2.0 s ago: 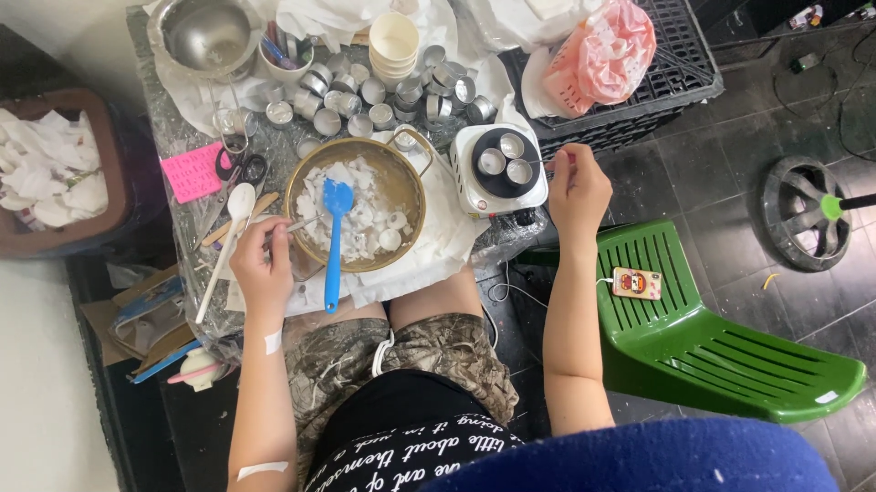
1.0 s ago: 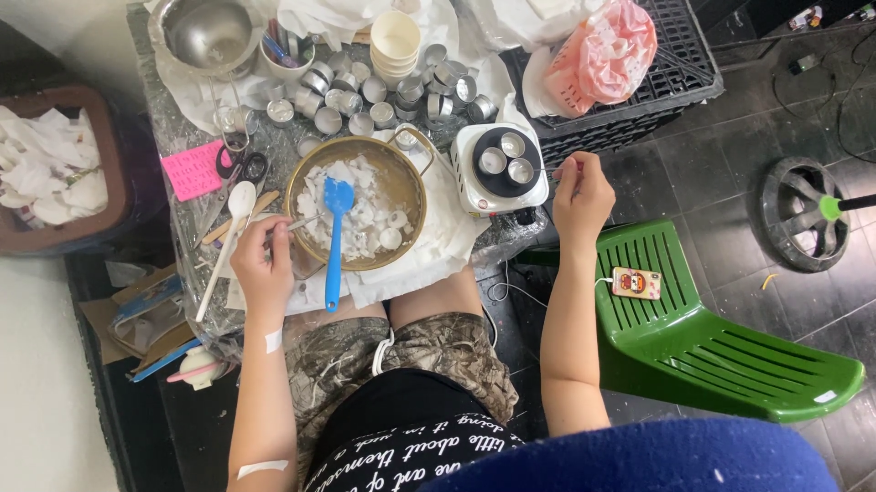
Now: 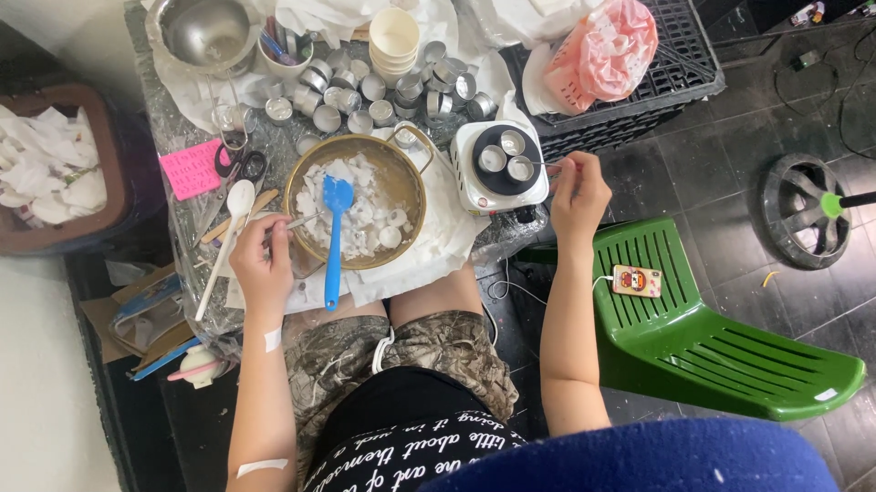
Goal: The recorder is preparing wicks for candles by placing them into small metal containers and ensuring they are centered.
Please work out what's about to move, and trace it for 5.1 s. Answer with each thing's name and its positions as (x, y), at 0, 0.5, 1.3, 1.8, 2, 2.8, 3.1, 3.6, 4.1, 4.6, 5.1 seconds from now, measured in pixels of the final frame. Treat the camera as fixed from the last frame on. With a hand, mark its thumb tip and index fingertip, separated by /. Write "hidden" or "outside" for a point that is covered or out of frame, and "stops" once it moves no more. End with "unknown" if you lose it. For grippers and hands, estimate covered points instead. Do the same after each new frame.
metal tweezers: (293, 223) (294, 222) (298, 227) (302, 228) (302, 227) (302, 225) (293, 231) (426, 255) (534, 155) (524, 137) (528, 138)
thin metal stick: (543, 164) (552, 175) (433, 213) (441, 218) (447, 211) hidden hidden hidden hidden hidden hidden
left hand: (280, 222)/(285, 219) (283, 223)/(286, 220) (285, 231)/(290, 226) (288, 230)/(293, 227) (288, 230)/(292, 227) (286, 230)/(290, 225) (286, 236)/(279, 230) (426, 265)/(421, 254) (388, 258)/(389, 246) (312, 246)/(310, 236) (308, 246)/(305, 234)
right hand: (567, 159)/(564, 161) (570, 177)/(565, 175) (460, 226)/(452, 217) (477, 239)/(464, 226) (476, 233)/(469, 223) (472, 229)/(468, 215) (450, 231)/(450, 215) (428, 260)/(428, 244) (530, 165)/(534, 152) (525, 139)/(536, 129) (524, 143)/(535, 132)

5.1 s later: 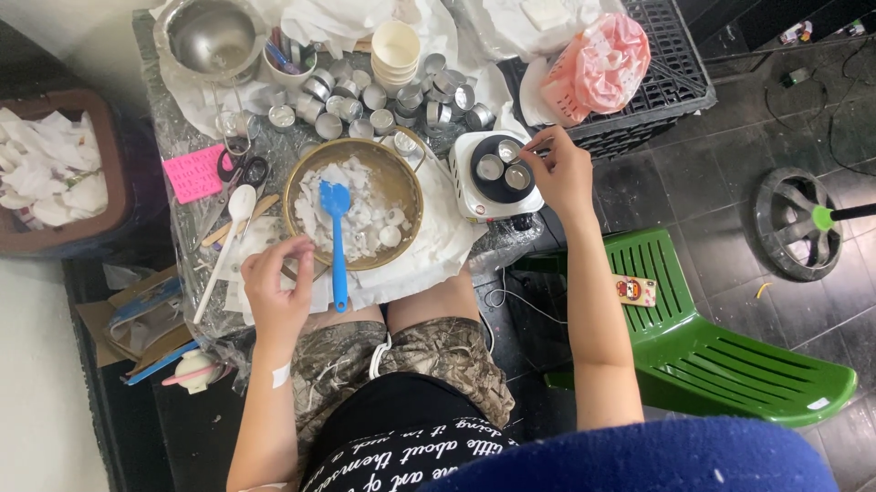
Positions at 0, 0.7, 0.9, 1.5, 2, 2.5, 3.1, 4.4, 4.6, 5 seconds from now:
metal tweezers: (527, 150) (469, 200) (424, 224) (417, 217) (421, 217) (422, 221) (423, 219) (411, 158) (404, 127) (439, 78)
small aluminum tealight cup: (509, 150) (447, 194) (395, 216) (395, 210) (400, 206) (401, 208) (403, 205) (384, 161) (380, 119) (422, 83)
left hand: (309, 254)/(306, 242) (307, 253)/(303, 242) (310, 256)/(306, 243) (325, 255)/(324, 249) (330, 255)/(325, 249) (325, 252)/(323, 245) (319, 252)/(325, 246) (329, 272)/(331, 263) (333, 268)/(334, 261) (335, 266)/(336, 260)
right hand: (523, 155)/(534, 144) (466, 198)/(481, 197) (420, 221)/(432, 222) (430, 222)/(429, 226) (435, 221)/(428, 224) (437, 222)/(429, 230) (439, 222)/(426, 225) (420, 156)/(436, 154) (394, 129)/(413, 124) (433, 81)/(448, 70)

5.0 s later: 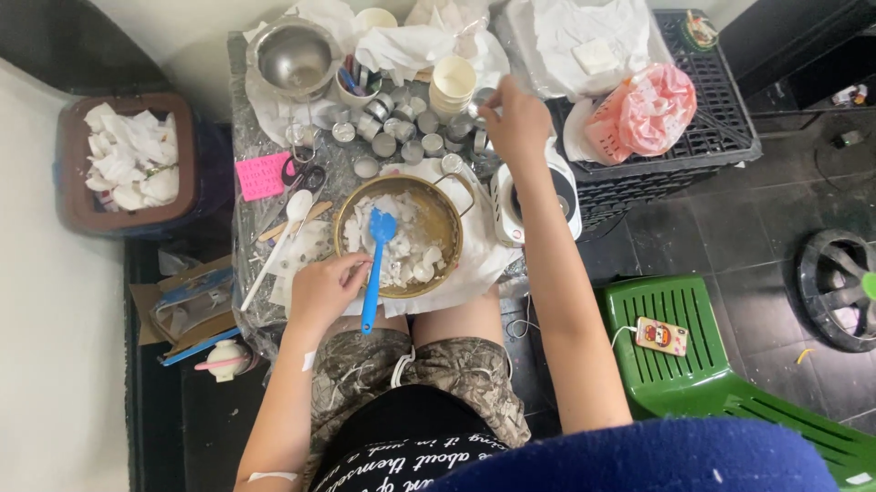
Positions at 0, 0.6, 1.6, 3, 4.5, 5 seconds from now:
metal tweezers: (489, 105) (528, 115) (576, 166) (556, 206) (459, 229) (458, 228)
small aluminum tealight cup: (529, 195) (529, 195) (529, 195) (532, 196) (439, 219) (439, 219)
left hand: (369, 267)/(370, 261) (368, 263)/(368, 259) (373, 231)/(372, 228) (369, 259)/(370, 255) stops
right hand: (482, 107)/(498, 99) (521, 121)/(538, 113) (568, 160)/(584, 154) (544, 208)/(553, 204) (473, 232)/(467, 235) (473, 231)/(469, 235)

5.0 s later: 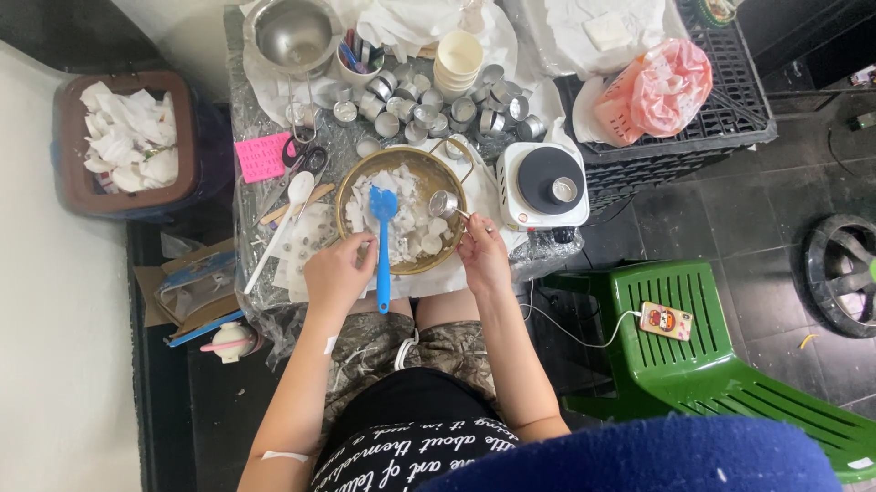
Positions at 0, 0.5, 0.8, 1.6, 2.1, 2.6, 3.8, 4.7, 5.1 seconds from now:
metal tweezers: (463, 213) (510, 102) (498, 86) (588, 209) (589, 206) (516, 212) (468, 212) (541, 83) (506, 104)
small aluminum tealight cup: (443, 204) (486, 92) (477, 91) hidden hidden hidden hidden hidden hidden
small aluminum tealight cup: (564, 190) (564, 190) (564, 190) (564, 190) (568, 192) (489, 199) (445, 201) (512, 74) (479, 100)
left hand: (374, 245)/(372, 240) (376, 245)/(374, 242) (375, 245)/(372, 241) (376, 246)/(373, 240) (376, 247)/(373, 243) (377, 246)/(374, 242) (377, 247)/(373, 243) (374, 246)/(371, 242) (376, 266)/(373, 262)
right hand: (478, 216)/(475, 220) (503, 98)/(520, 100) (491, 86)/(506, 78) (577, 207)/(590, 205) (577, 203)/(590, 204) (516, 214)/(529, 217) (484, 218)/(479, 222) (534, 79)/(552, 80) (505, 106)/(518, 102)

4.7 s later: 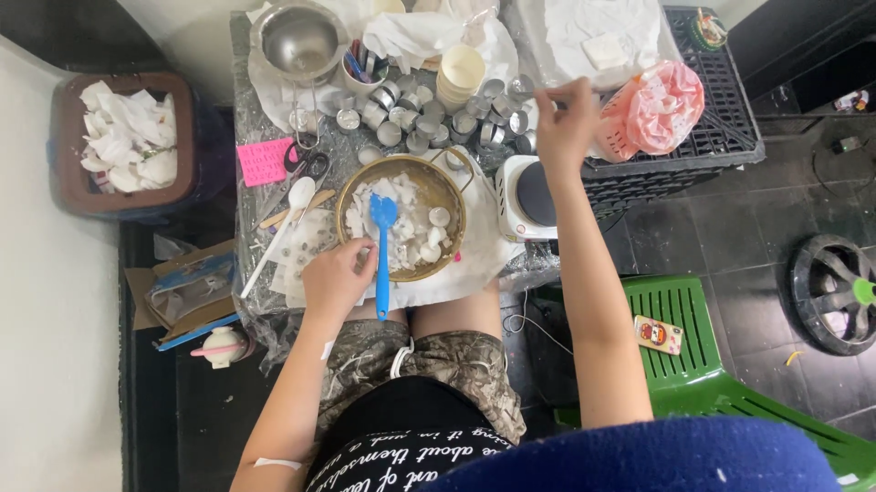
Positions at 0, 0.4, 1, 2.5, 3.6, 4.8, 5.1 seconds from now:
metal tweezers: (545, 98) (509, 117) (464, 159) (425, 197) (422, 190) stops
small aluminum tealight cup: (521, 89) (491, 119) hidden hidden hidden hidden hidden
small aluminum tealight cup: (370, 156) (370, 156) (370, 156) hidden (370, 131) (363, 141) (365, 138)
left hand: (375, 250)/(372, 247) (376, 271)/(373, 267) (379, 226)/(375, 223) (359, 166)/(362, 164) (368, 157)/(360, 136) (355, 155)/(351, 136) (359, 156)/(351, 134)
right hand: (538, 93)/(555, 96) (508, 118)/(521, 115) (452, 157)/(468, 151) (415, 203)/(422, 196) (408, 200)/(418, 195) stops

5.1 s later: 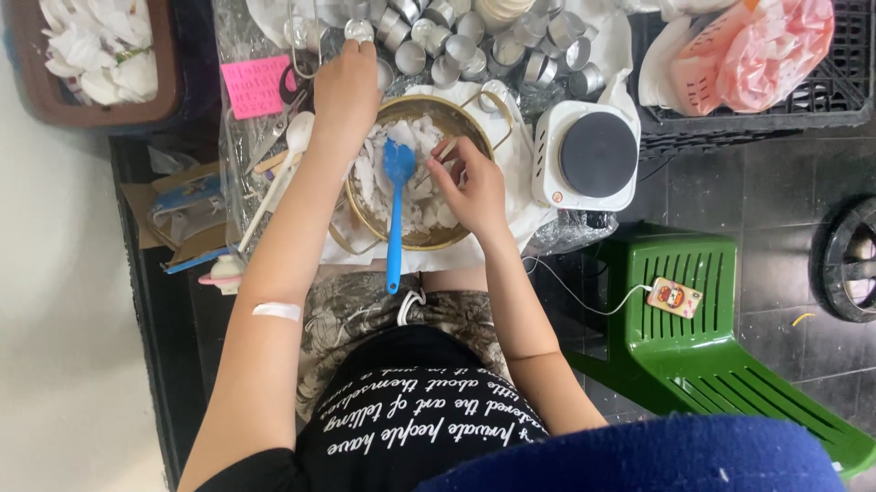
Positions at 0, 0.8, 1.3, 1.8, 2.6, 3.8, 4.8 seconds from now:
metal tweezers: (445, 153) (486, 155) (544, 161) (510, 187) (464, 222) hidden hidden
small aluminum tealight cup: (383, 74) (425, 152) (524, 147) (622, 157) (636, 173) stops
small aluminum tealight cup: (409, 57) (409, 57) (409, 57) (409, 57) (400, 75) (419, 162) (412, 166)
left hand: (375, 90)/(366, 59) (429, 176)/(418, 131) (425, 191)/(413, 144) (394, 173)/(387, 142) (414, 102)/(416, 58) (407, 167)/(415, 139) (396, 162)/(418, 143)
right hand: (429, 165)/(440, 158) (466, 155)/(458, 159) (515, 165)/(546, 158) (630, 154)/(660, 155) (486, 185)/(475, 192) (441, 168)/(450, 166) (437, 170)/(428, 157)

